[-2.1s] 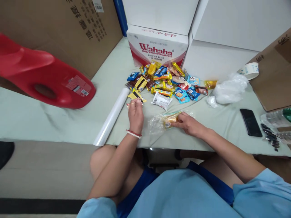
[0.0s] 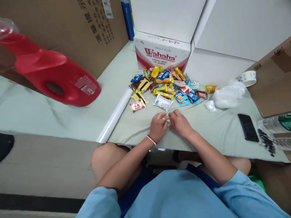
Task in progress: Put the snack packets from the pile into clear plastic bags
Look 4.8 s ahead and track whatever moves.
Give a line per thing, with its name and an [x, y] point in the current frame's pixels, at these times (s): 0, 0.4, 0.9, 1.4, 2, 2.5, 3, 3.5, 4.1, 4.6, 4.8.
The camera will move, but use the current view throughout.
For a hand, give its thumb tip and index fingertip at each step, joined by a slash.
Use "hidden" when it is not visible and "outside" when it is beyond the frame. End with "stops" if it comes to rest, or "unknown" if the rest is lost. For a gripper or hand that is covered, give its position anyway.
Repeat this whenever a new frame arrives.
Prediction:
snack packet in clear plastic wrap: [168, 119] [168, 121] [283, 105] [238, 81] hidden hidden hidden hidden hidden hidden hidden
clear plastic bag: [211, 105] [211, 105] [211, 105] [211, 105] [210, 104] [167, 119] [168, 125] [177, 124] [173, 123] [168, 129] [167, 134]
left hand: [165, 120]/[169, 118] [167, 122]/[168, 117] [165, 124]/[166, 122] [166, 125]/[167, 122] [168, 121]/[167, 122] [167, 122]/[166, 123] [170, 124]/[167, 124] [168, 125]/[166, 120] [161, 114]/[158, 115] [158, 112]/[156, 115] [161, 113]/[158, 117]
right hand: [171, 118]/[169, 119] [166, 124]/[169, 117] [278, 112]/[286, 111] [241, 79]/[241, 82] [214, 111]/[211, 110] [169, 126]/[169, 126] [170, 124]/[173, 126] [189, 123]/[191, 126] [185, 127]/[182, 125] [185, 132]/[183, 127] [176, 128]/[177, 125]

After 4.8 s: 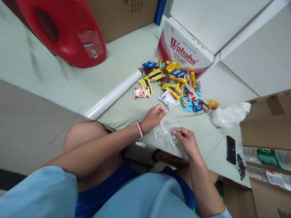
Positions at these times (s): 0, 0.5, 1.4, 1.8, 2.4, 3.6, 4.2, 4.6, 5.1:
clear plastic bag: [165, 133] [169, 120] [172, 127] [180, 121] [170, 125] [166, 135] [172, 130] [175, 132] [171, 132]
left hand: [169, 110]/[163, 113] [165, 106]/[161, 110] [172, 111]/[168, 113] [168, 130]/[163, 126] [158, 109]/[157, 111] [153, 133]/[157, 140] [153, 120]/[161, 107] [167, 125]/[168, 117] [167, 127]/[168, 116]
right hand: [176, 130]/[176, 128] [182, 124]/[184, 119] [187, 122]/[188, 121] [202, 114]/[201, 112] [185, 123]/[186, 121] [179, 119]/[180, 119] [196, 117]/[197, 112] [174, 137]/[169, 137] [173, 88]/[174, 81]

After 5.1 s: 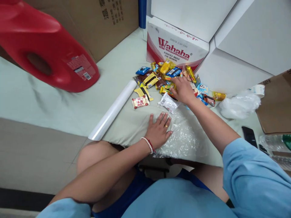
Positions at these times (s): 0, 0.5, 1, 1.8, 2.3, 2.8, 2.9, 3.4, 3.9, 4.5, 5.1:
clear plastic bag: [178, 134] [180, 135] [182, 136] [177, 137] [178, 137] [177, 139] [177, 139] [179, 137] [176, 137] [175, 141] [174, 138]
pair of yellow snack bars: [167, 90] [171, 92] [189, 100] [175, 125] [186, 129] [186, 130] [189, 130] [177, 130] [181, 130] [177, 132] [177, 129]
left hand: [172, 131]/[171, 119] [172, 131]/[171, 120] [170, 129]/[170, 118] [164, 126]/[167, 117] [166, 131]/[167, 119] [167, 133]/[168, 119] [167, 135]/[167, 118] [166, 136]/[166, 117] [165, 137]/[167, 118] [160, 132]/[164, 118] [159, 133]/[163, 118]
right hand: [171, 89]/[170, 82] [175, 98]/[176, 93] [187, 109]/[190, 108] [177, 132]/[175, 119] [186, 131]/[184, 122] [188, 136]/[183, 127] [192, 135]/[187, 126] [178, 132]/[173, 123] [167, 94]/[169, 92] [180, 135]/[177, 127] [180, 132]/[179, 125]

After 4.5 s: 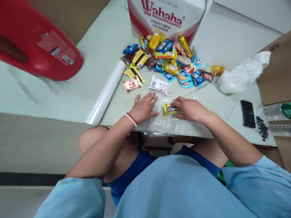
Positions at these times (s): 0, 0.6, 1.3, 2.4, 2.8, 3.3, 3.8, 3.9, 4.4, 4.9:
clear plastic bag: [172, 119] [171, 117] [176, 116] [180, 106] [179, 106] [181, 106] [172, 103] [173, 104] [172, 106] [177, 106]
left hand: [157, 112]/[159, 98] [156, 113]/[158, 99] [157, 127]/[164, 111] [173, 124]/[184, 119] [157, 95]/[156, 98] [158, 107]/[176, 100] [150, 100]/[156, 98] [148, 100]/[154, 96] [156, 103]/[173, 95] [151, 108]/[159, 107]
right hand: [176, 113]/[172, 106] [176, 111]/[175, 105] [189, 131]/[185, 125] [190, 101]/[191, 104] [193, 99]/[193, 100] [168, 91]/[167, 93] [183, 82]/[179, 82] [191, 97]/[185, 97] [181, 104]/[171, 99] [178, 119]/[171, 117]

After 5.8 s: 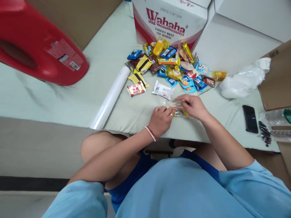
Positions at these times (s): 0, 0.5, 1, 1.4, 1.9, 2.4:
clear plastic bag: [177, 110] [180, 110] [171, 112] [177, 111] [182, 113] [178, 110]
left hand: [173, 115]/[175, 111] [171, 115]/[176, 111] [158, 96]/[156, 93] [174, 110]/[175, 111] [177, 118]/[180, 112] [175, 113]/[178, 107]
right hand: [180, 101]/[173, 98] [178, 101]/[175, 100] [175, 119]/[168, 115] [174, 120]/[170, 118] [195, 115]/[195, 113] [182, 110]/[179, 110]

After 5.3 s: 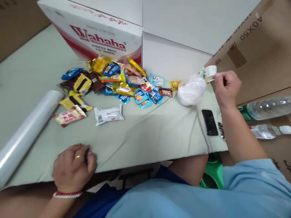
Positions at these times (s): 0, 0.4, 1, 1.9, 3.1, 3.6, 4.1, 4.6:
clear plastic bag: hidden hidden [179, 116] [130, 167] [113, 147] [100, 140] [117, 142] [121, 143]
left hand: [92, 154]/[93, 148] [92, 154]/[93, 148] [86, 159]/[89, 156] [124, 173]/[123, 171] [112, 142]/[113, 143] [97, 149]/[99, 146] [77, 141]/[79, 141] [111, 145]/[106, 138]
right hand: [214, 77]/[208, 79] [191, 96]/[191, 95] [175, 122]/[177, 122] [137, 166]/[141, 163] [115, 152]/[125, 147] [117, 150]/[125, 138] [144, 143]/[152, 140] [129, 133]/[131, 127]

